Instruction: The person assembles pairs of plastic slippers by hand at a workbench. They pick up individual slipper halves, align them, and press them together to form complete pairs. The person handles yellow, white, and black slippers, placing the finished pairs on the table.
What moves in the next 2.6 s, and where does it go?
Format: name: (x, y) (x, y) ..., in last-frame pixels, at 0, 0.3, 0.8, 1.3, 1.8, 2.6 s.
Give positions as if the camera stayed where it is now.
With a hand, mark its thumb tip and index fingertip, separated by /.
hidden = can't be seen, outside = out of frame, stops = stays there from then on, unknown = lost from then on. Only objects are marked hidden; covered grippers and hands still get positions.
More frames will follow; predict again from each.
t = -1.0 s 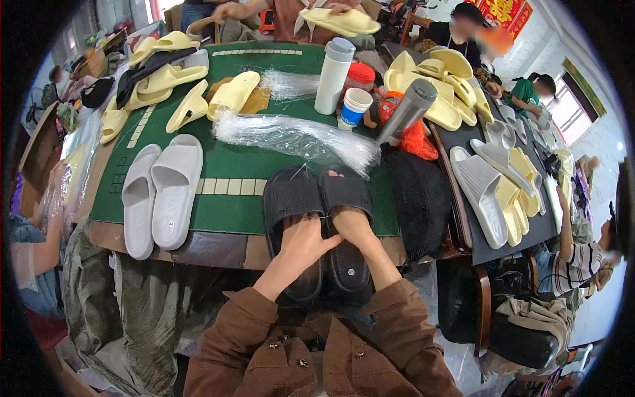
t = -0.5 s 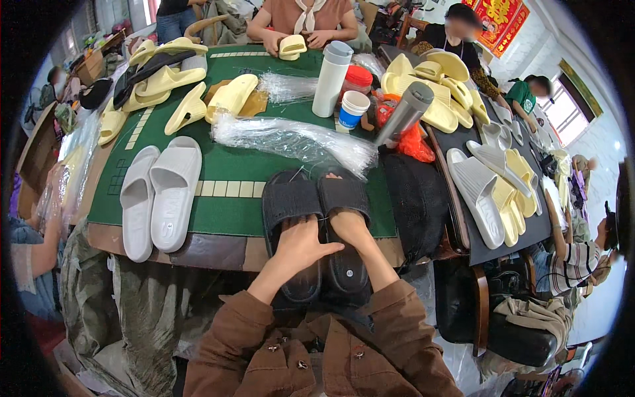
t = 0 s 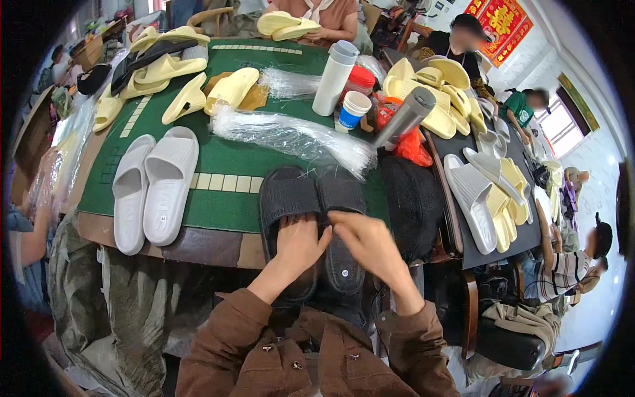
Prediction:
thin clear plastic loop tie: (332, 189) (340, 171) (315, 171) (312, 170) (319, 158) (316, 162)
left hand: (328, 230)/(310, 220) (331, 228)/(311, 220) (331, 228)/(310, 220) (327, 230)/(312, 222) (317, 163)/(319, 148) (314, 164)/(313, 162)
right hand: (342, 223)/(340, 209) (346, 168)/(351, 165) (324, 161)/(319, 156) (323, 158)/(315, 158) (326, 159)/(320, 154) (323, 165)/(320, 159)

